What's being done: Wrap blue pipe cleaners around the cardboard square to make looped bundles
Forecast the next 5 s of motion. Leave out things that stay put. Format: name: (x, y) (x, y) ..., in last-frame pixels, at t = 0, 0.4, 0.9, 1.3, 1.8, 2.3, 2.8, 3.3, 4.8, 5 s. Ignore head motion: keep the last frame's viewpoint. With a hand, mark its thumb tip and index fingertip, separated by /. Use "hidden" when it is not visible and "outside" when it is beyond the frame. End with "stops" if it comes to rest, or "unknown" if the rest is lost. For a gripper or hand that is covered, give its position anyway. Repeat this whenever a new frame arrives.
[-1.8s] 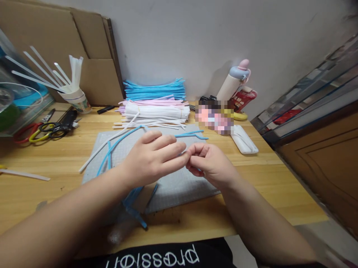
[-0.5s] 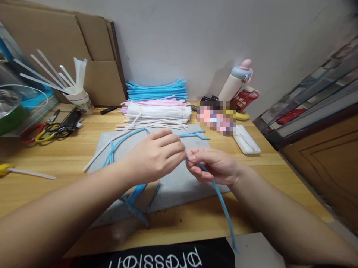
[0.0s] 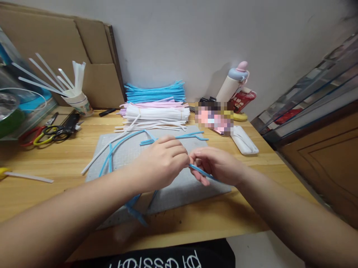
long blue pipe cleaner strand: (206, 175) (188, 165) (225, 203) (179, 171) (205, 183) (205, 198) (203, 190) (183, 148) (169, 151) (169, 152)
blue pipe cleaner: (176, 138) (176, 138) (176, 138) (176, 138) (176, 138) (167, 143) (167, 144) (193, 145) (186, 150) (186, 150)
left hand: (186, 161)/(185, 166) (183, 163)/(183, 169) (178, 164)/(178, 168) (173, 167)/(173, 174) (168, 178)/(176, 177) (167, 181)/(170, 182) (159, 164)/(168, 166) (151, 136)/(168, 125) (187, 151)/(186, 149) (185, 152)/(182, 152)
right hand: (194, 155)/(194, 169) (189, 171)/(196, 177) (182, 164)/(184, 175) (183, 177)/(187, 183) (174, 137)/(173, 135) (173, 130)/(170, 129) (172, 145)/(170, 144) (190, 151)/(187, 149) (188, 153)/(186, 152) (188, 152)/(188, 154)

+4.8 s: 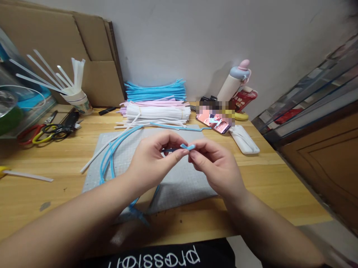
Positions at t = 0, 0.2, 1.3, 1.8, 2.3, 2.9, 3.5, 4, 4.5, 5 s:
long blue pipe cleaner strand: (171, 150) (170, 151) (171, 151) (171, 150) (171, 150) (172, 151) (172, 151) (126, 169) (117, 162) (116, 163)
blue pipe cleaner: hidden (191, 149) (190, 152) (190, 151) (192, 151) (192, 150) (192, 152) (202, 178) hidden (192, 158)
left hand: (189, 150)/(187, 148) (187, 151)/(184, 151) (184, 151)/(185, 150) (185, 151)/(187, 150) (186, 150)/(187, 150) (186, 151)/(188, 145) (186, 153)/(184, 153) (183, 154)/(185, 158) (181, 159)/(184, 163) (179, 157)/(192, 152)
right hand: (190, 152)/(188, 152) (190, 151)/(189, 153) (187, 152)/(189, 152) (191, 149)/(190, 154) (191, 149)/(192, 149) (190, 149)/(189, 151) (189, 151)/(189, 153) (190, 149)/(192, 156) (188, 152)/(190, 156) (185, 159)/(189, 160)

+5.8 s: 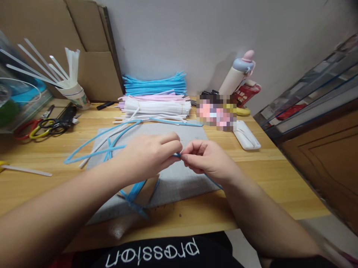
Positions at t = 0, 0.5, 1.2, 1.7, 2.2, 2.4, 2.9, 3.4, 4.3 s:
cardboard square wrapped in blue pipe cleaners: (143, 191) (143, 191) (143, 191) (143, 191) (143, 191) (143, 191) (143, 191) (143, 191) (117, 186)
long blue pipe cleaner strand: (103, 152) (104, 159) (100, 146) (100, 156) (98, 158) (97, 158) (165, 160) (176, 117) (166, 124)
blue pipe cleaner: (211, 180) (211, 180) (180, 169) (227, 205) (206, 186) (211, 205) (221, 142) (257, 116) (254, 142)
left hand: (179, 157)/(175, 155) (176, 155)/(175, 156) (173, 166)/(170, 172) (174, 166)/(172, 172) (173, 168)/(172, 174) (172, 168)/(171, 175) (175, 163)/(173, 162) (78, 175)/(83, 165) (113, 181)/(108, 164)
right hand: (180, 157)/(184, 158) (179, 155)/(184, 158) (181, 172)/(188, 180) (181, 170)/(184, 173) (181, 168)/(179, 178) (178, 172)/(180, 179) (189, 170)/(192, 176) (278, 137)/(276, 131) (141, 185)/(142, 178)

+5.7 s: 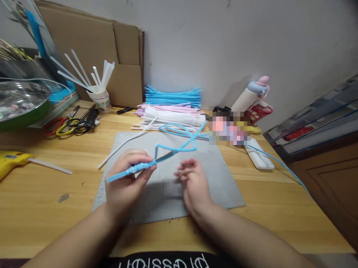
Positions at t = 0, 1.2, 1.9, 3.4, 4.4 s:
cardboard square wrapped in blue pipe cleaners: (147, 167) (150, 168) (149, 165) (157, 170) (135, 155)
long blue pipe cleaner strand: (187, 134) (185, 137) (192, 142) (202, 154) (168, 179)
blue pipe cleaner: (279, 161) (279, 161) (279, 161) (279, 161) (285, 204)
left hand: (153, 166)/(152, 163) (157, 170)/(162, 165) (156, 165)/(158, 161) (158, 156)/(154, 153) (134, 142)/(138, 138)
right hand: (182, 168)/(188, 162) (177, 160)/(175, 161) (168, 167)/(171, 166) (161, 179)/(155, 163) (187, 198)/(181, 205)

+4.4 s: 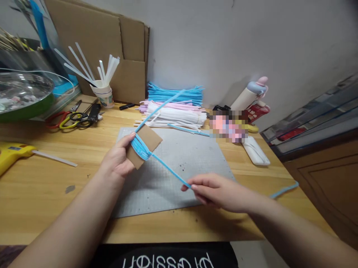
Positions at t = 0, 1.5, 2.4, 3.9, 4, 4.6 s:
cardboard square wrapped in blue pipe cleaners: (143, 147) (161, 154) (164, 154) (174, 151) stops
long blue pipe cleaner strand: (172, 172) (166, 156) (167, 156) (178, 154) stops
blue pipe cleaner: (282, 191) (258, 179) stops
left hand: (140, 135)/(144, 132) (159, 141)/(152, 139) (161, 142)/(154, 140) (175, 155)/(172, 152) stops
right hand: (191, 187)/(186, 195) (171, 162)/(167, 165) (170, 163)/(171, 170) (177, 159)/(175, 166) stops

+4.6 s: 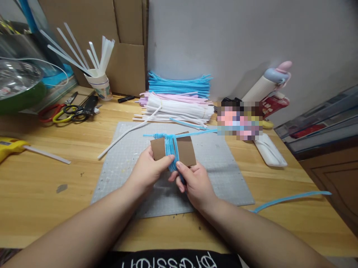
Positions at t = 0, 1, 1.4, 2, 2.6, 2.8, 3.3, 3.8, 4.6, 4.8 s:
cardboard square wrapped in blue pipe cleaners: (173, 152) (168, 160) (168, 159) (160, 153) (175, 191) (175, 193) (175, 197) (172, 190) (173, 187) (170, 177)
long blue pipe cleaner strand: (177, 153) (170, 159) (170, 159) (166, 159) (181, 169) (183, 169) (186, 175) (185, 169) (181, 165) (182, 163)
blue pipe cleaner: (291, 197) (293, 198) (294, 197) (293, 203) (302, 200) (306, 202) (343, 207) (296, 186) (289, 188) (283, 199)
left hand: (178, 155)/(171, 149) (166, 142)/(164, 138) (167, 143)/(159, 140) (155, 138)/(154, 136) (183, 170)/(179, 165) (184, 172)/(180, 167) (188, 180)/(184, 174) (186, 173)/(179, 168) (182, 167)/(177, 165) (178, 160)/(172, 159)
right hand: (176, 161)/(176, 170) (171, 166)/(170, 181) (170, 165)/(169, 176) (170, 165)/(170, 169) (184, 187)/(193, 188) (184, 176)/(192, 182) (185, 172)/(195, 177) (187, 173)/(184, 173) (185, 167)/(184, 167) (181, 165)/(180, 166)

